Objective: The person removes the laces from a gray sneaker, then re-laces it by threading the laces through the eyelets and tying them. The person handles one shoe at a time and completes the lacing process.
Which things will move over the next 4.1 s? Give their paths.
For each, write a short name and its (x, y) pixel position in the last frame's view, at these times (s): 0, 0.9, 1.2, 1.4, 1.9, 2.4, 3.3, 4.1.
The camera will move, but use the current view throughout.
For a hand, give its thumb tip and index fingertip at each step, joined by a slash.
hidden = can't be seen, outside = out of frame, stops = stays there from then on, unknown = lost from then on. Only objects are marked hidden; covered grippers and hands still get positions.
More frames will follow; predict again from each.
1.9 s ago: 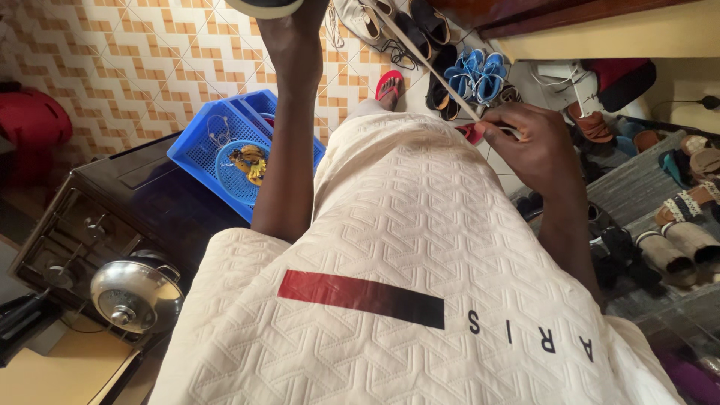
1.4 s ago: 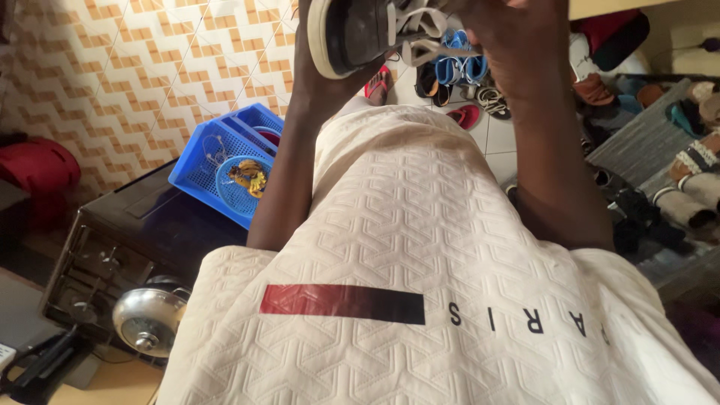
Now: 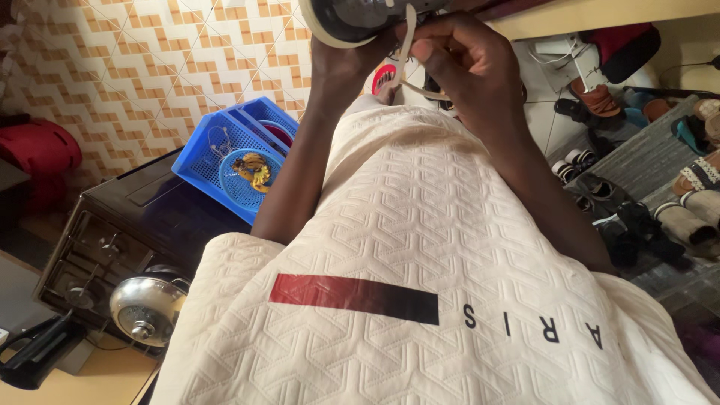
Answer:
gray sneaker with white sole: (360, 16) (349, 15) (345, 16) (344, 18) (368, 26) (385, 24) (415, 45) (393, 39)
white shoelace: (405, 54) (412, 27) (405, 36) (418, 32) (420, 17) (463, 24) (443, 77) (432, 30)
left hand: (396, 34)/(389, 16) (399, 28)/(390, 9) (399, 27)/(388, 8) (398, 29)/(388, 10) (410, 45)/(396, 14) (426, 49)/(399, 6) (418, 65)/outside (414, 59)/(374, 7)
right hand: (418, 49)/(413, 35) (421, 57)/(426, 49) (416, 80)/(422, 74) (433, 59)/(440, 59) (425, 31)/(432, 34) (454, 26)/(473, 7) (468, 53)/(462, 47) (446, 55)/(443, 61)

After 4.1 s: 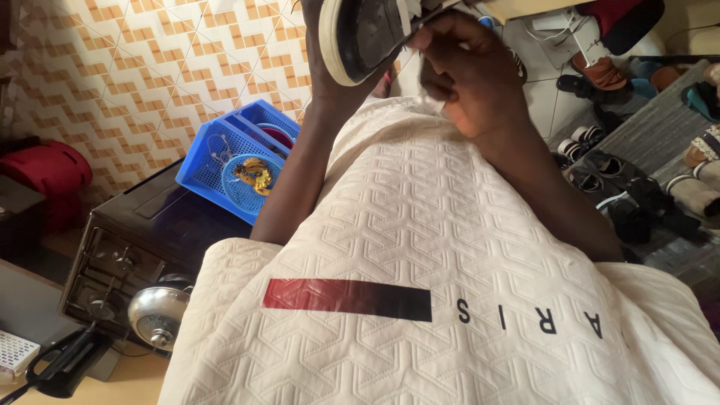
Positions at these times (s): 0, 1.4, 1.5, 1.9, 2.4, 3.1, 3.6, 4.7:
gray sneaker with white sole: (374, 32) (282, 67) (263, 71) (257, 61) (316, 45) (298, 19) (256, 20) (347, 41)
white shoelace: (409, 18) (486, 39) (479, 29) (426, 25) (332, 52) (383, 26) (464, 27) (369, 63)
left hand: (398, 49)/(350, 1) (254, 48)/(269, 42) (226, 49)/(245, 40) (224, 27)/(241, 33) (313, 40)/outside outside outside (315, 18)/(349, 25)
right hand: (426, 42)/(424, 49) outside outside outside (334, 59)/(340, 56) (472, 63)/(473, 75) (673, 86)/(669, 88) (418, 91)/(423, 92)

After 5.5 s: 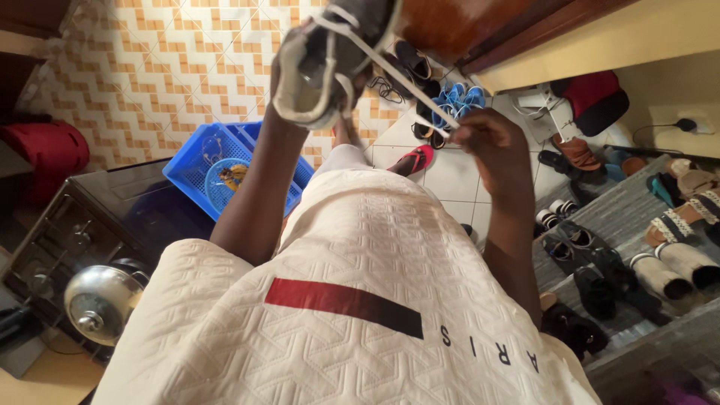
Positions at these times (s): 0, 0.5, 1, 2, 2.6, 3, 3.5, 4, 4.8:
gray sneaker with white sole: (332, 54) (300, 40) (387, 84) (399, 91) (395, 79) (400, 83) (396, 78) (393, 81) (393, 101)
white shoelace: (399, 79) (460, 93) (490, 119) (417, 91) (436, 52) (423, 60) (412, 57) (416, 62) (420, 90)
left hand: (305, 22)/(344, 26) (294, 21)/(319, 16) (363, 62)/(390, 78) (374, 63)/(405, 80) (370, 55)/(403, 69) (374, 58)/(410, 71) (373, 50)/(409, 68) (383, 50)/(408, 68) (397, 75)/(398, 69)
right hand: (460, 132)/(459, 122) (588, 188)/(590, 184) outside/(688, 124) (423, 135)/(426, 129) (476, 90)/(483, 86) (437, 93)/(442, 87) (431, 86)/(433, 73) (433, 93)/(427, 71) (423, 116)/(425, 104)

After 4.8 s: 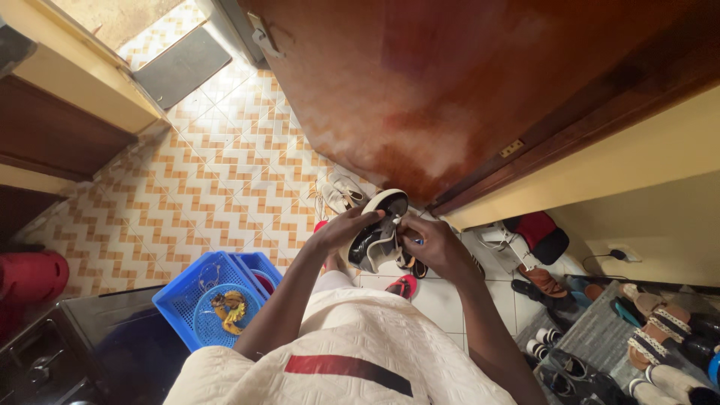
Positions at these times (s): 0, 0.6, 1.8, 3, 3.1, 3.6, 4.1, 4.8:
gray sneaker with white sole: (378, 230) (384, 217) (304, 138) (324, 170) (335, 180) (350, 177) stops
white shoelace: (397, 222) (400, 208) (336, 205) (412, 202) (405, 204) (356, 179) (357, 176) (361, 172)
left hand: (380, 212)/(381, 208) (380, 202)/(383, 195) (304, 154)/(305, 134) (313, 158)/(328, 167) (325, 165)/(340, 176) (336, 174)/(346, 164) (347, 186)/(345, 162) (353, 187)/(343, 152)
right hand: (400, 239)/(401, 231) (403, 218)/(407, 215) (420, 355)/(420, 350) (530, 170)/(529, 177) (505, 164)/(502, 167) (362, 191)/(361, 182) (360, 196)/(361, 185) (368, 193)/(369, 182)

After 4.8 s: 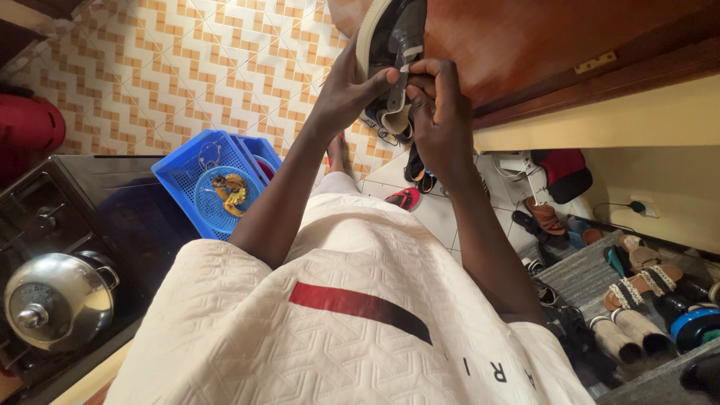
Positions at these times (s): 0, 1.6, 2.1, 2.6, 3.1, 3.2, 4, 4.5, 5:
gray sneaker with white sole: (391, 56) (379, 39) (320, 10) (274, 5) (367, 31) (374, 33) (375, 45) (370, 67) (369, 68)
white shoelace: (409, 58) (405, 61) (351, 92) (374, 76) (373, 50) (381, 47) (394, 60) (414, 68) (400, 71)
left hand: (394, 78)/(385, 26) (379, 67)/(375, 33) (324, 16)/outside (297, 0)/outside (359, 52)/(354, 21) (364, 52)/(357, 19) (371, 46)/(366, 18) (348, 49)/(359, 19) (350, 57)/(353, 17)
right hand: (412, 90)/(417, 74) (399, 104)/(408, 102) (379, 190)/(386, 179) (409, 151)/(413, 151) (403, 82)/(405, 81) (407, 78)/(409, 75) (407, 83)/(402, 87) (470, 58)/(461, 69) (431, 91)/(429, 94)

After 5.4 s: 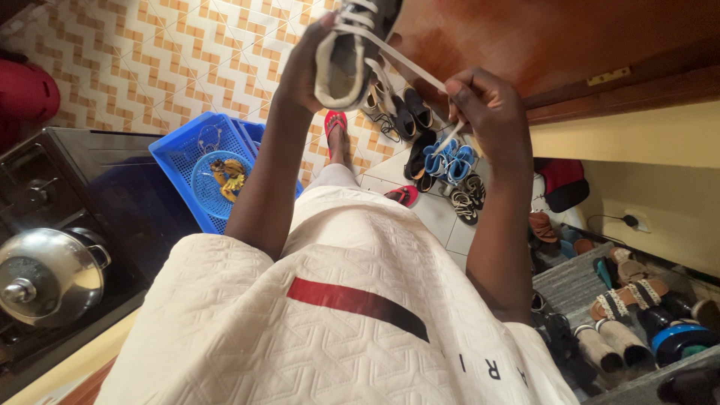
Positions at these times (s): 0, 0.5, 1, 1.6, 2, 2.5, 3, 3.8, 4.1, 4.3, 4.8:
gray sneaker with white sole: (353, 47) (305, 35) (358, 61) (387, 91) (397, 74) (396, 71) (397, 74) (399, 75) (386, 67) (378, 57) (361, 45)
white shoelace: (411, 65) (417, 71) (467, 85) (426, 97) (417, 66) (412, 66) (410, 70) (415, 67) (403, 66) (388, 74) (395, 59)
left hand: (329, 14)/(364, 23) outside (340, 25)/(361, 42) (374, 63)/(392, 66) (376, 65)/(393, 41) (379, 70)/(393, 33) (387, 76)/(391, 32) (398, 81)/(382, 23) (384, 64)/(370, 15) (378, 59)/(369, 25) (373, 57)/(361, 33)
right hand: (452, 86)/(448, 96) (504, 134)/(502, 137) (612, 99)/(600, 111) (469, 91)/(470, 91) (423, 100)/(426, 98) (417, 98)/(418, 90) (417, 100)/(420, 82) (421, 90)/(421, 82) (384, 106)/(388, 104) (357, 127)/(360, 122) (410, 105)/(415, 100)

